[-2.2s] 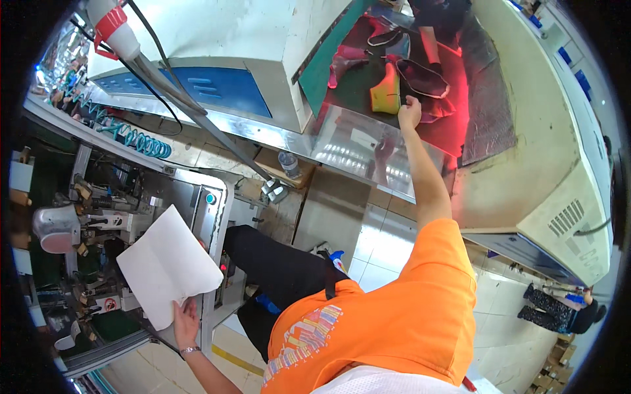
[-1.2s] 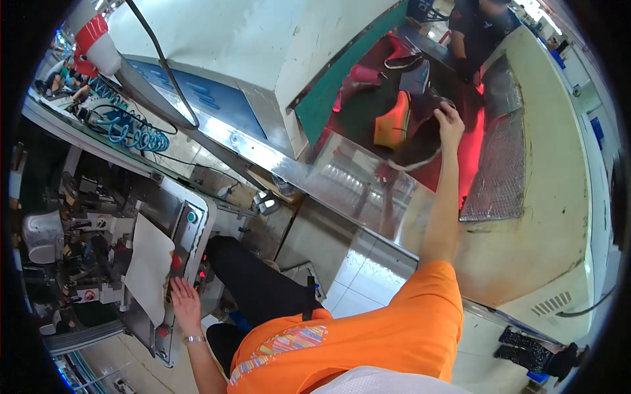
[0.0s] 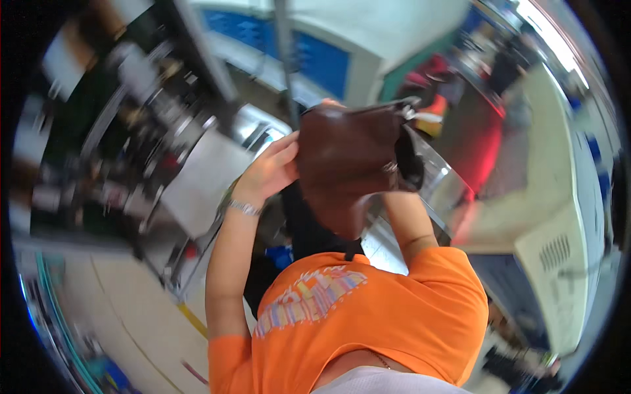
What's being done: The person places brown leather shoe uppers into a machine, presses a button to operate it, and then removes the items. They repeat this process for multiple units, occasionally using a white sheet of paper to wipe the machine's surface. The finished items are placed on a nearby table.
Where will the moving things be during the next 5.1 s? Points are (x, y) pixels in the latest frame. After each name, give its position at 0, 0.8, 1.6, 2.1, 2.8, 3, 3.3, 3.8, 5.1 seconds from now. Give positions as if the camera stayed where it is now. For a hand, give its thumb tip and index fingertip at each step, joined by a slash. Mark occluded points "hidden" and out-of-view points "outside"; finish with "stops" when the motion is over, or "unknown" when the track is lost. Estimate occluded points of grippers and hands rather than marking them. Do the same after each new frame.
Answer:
brown leather shoe upper: (353, 163) (136, 98) (136, 93) (132, 87) (136, 79) (140, 77) (131, 91) (138, 76) (143, 79)
left hand: (295, 143)/(313, 127) (96, 99)/(99, 89) (110, 122)/(99, 111) (169, 122)/(161, 98) (176, 120)/(164, 98) (171, 122)/(165, 99) (176, 133)/(171, 117) (170, 123)/(164, 100) (193, 124)/(170, 101)
right hand: (340, 121)/(328, 108) (159, 42)/(155, 45) (168, 85)/(175, 81) (181, 112)/(170, 125) (184, 102)/(174, 104) (171, 117)/(171, 111) (163, 122)/(165, 124) (178, 109)/(170, 110) (182, 109)/(174, 114)

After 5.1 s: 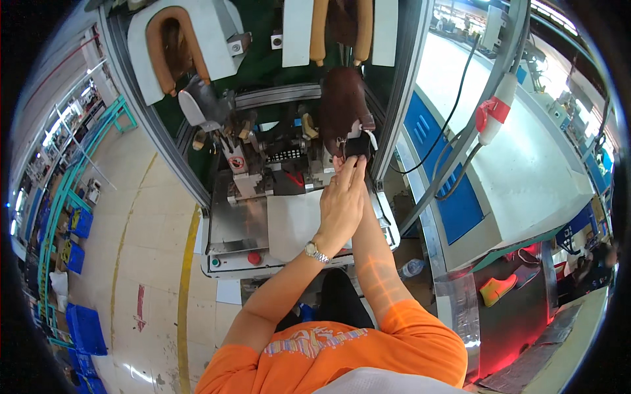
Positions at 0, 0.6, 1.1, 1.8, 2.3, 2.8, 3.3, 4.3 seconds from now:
brown leather shoe upper: (345, 110) (350, 109) (338, 98) stops
brown leather shoe upper: hidden (503, 346) (503, 346) (503, 346) (503, 346) (498, 354) (509, 305) (219, 271)
left hand: (359, 192)/(361, 161) (356, 195)/(354, 162) (270, 242)/(271, 235) (226, 252)/(224, 248) (201, 259)/(194, 259) (192, 255)/(201, 259) (233, 280)/(243, 287) (227, 223)/(236, 230)
right hand: (347, 156)/(338, 153) (341, 148)/(333, 147) (379, 233)/(393, 225) (382, 231)/(402, 230) (487, 318)/(492, 313) (510, 346)/(521, 343) (514, 325)/(515, 326) (335, 221)/(332, 205)

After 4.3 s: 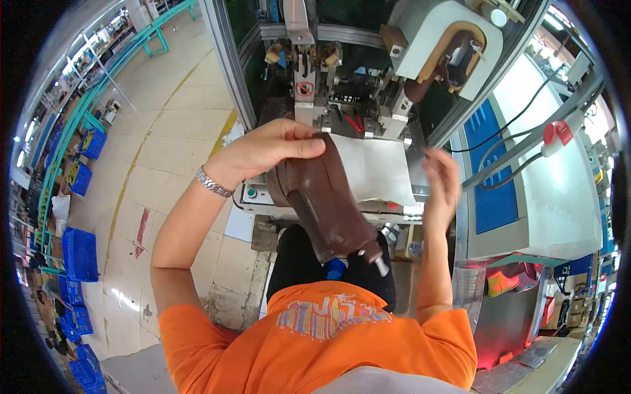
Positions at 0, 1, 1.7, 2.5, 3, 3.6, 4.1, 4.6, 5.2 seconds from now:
brown leather shoe upper: (323, 202) (299, 27) (305, 33) (303, 34) (301, 33) (305, 17) stops
left hand: (325, 145)/(326, 156) (275, 7)/(282, 8) (283, 7)/(289, 4) (287, 53)/(291, 39) (289, 45)/(290, 37) (301, 68)/(308, 52) (301, 71)/(307, 53) (299, 71)/(303, 58) (298, 67)/(306, 50)
right hand: (427, 176)/(427, 159) (337, 9)/(337, 6) (336, 6)/(335, 3) (332, 84)/(321, 90) (315, 86)/(310, 94) (323, 76)/(315, 80) (321, 78)/(312, 77) stops

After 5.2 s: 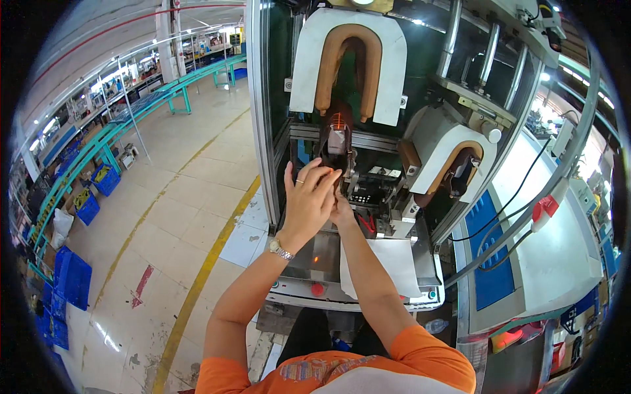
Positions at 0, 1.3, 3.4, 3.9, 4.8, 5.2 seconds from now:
white paper sheet with holographic back: (388, 264) (388, 264) (388, 264) (388, 264) (381, 274) (389, 280)
brown leather shoe upper: (456, 174) (456, 174) (529, 357) (541, 345) stops
brown leather shoe upper: (336, 138) (333, 155) stops
left hand: (332, 188)/(340, 174) (319, 271)/(319, 258) (377, 324)/(381, 324) (359, 312)/(362, 309) (325, 280)/(324, 269) (320, 285)/(315, 264)
right hand: (338, 186)/(331, 184) (502, 236)/(503, 233) (532, 359)/(535, 361) (463, 353)/(469, 353) (402, 277)/(410, 275) (389, 298)/(387, 286)

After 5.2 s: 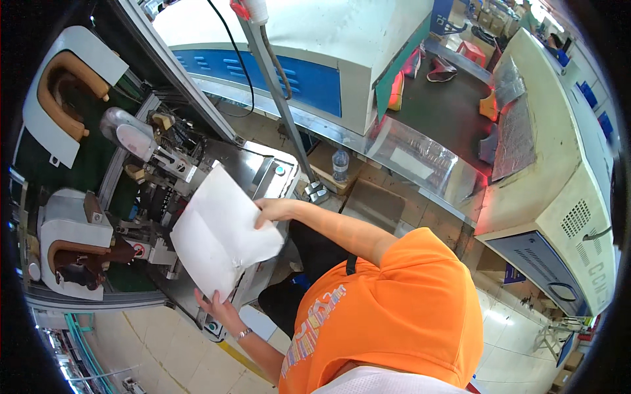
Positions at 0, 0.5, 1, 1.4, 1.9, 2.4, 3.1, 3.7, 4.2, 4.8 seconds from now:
white paper sheet with holographic back: (223, 232) (422, 160) (239, 179) (290, 161) (221, 208) (234, 202) (272, 187) (216, 216) (230, 226) (204, 255)
left hand: (217, 294)/(198, 287) (223, 283)/(217, 275) (223, 287)/(214, 281) (226, 284)/(219, 279) (229, 282)/(220, 276) (230, 276)/(223, 271) (235, 266)/(229, 259) (264, 264)/(253, 251) (234, 270)/(242, 258) (217, 284)/(220, 274)
right hand: (254, 229)/(244, 221) (320, 165)/(306, 157) (285, 174)/(276, 167) (280, 171)/(267, 166) (273, 184)/(267, 182) (289, 185)/(285, 181) (315, 196)/(307, 190) (247, 214)/(243, 209) (256, 225)/(247, 218) (411, 92)/(413, 81)

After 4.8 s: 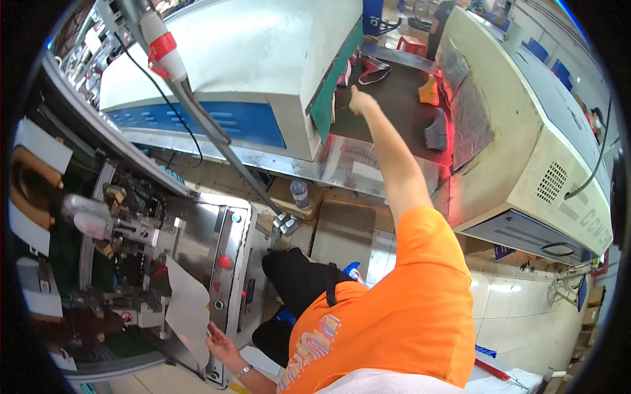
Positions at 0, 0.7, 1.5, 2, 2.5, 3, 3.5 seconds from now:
right hand: (352, 104)/(353, 92) (367, 91)/(364, 76) (367, 90)/(367, 74) (368, 98)/(367, 83) (339, 164)/(343, 151) (324, 191)/(323, 183) (324, 196)/(323, 187)

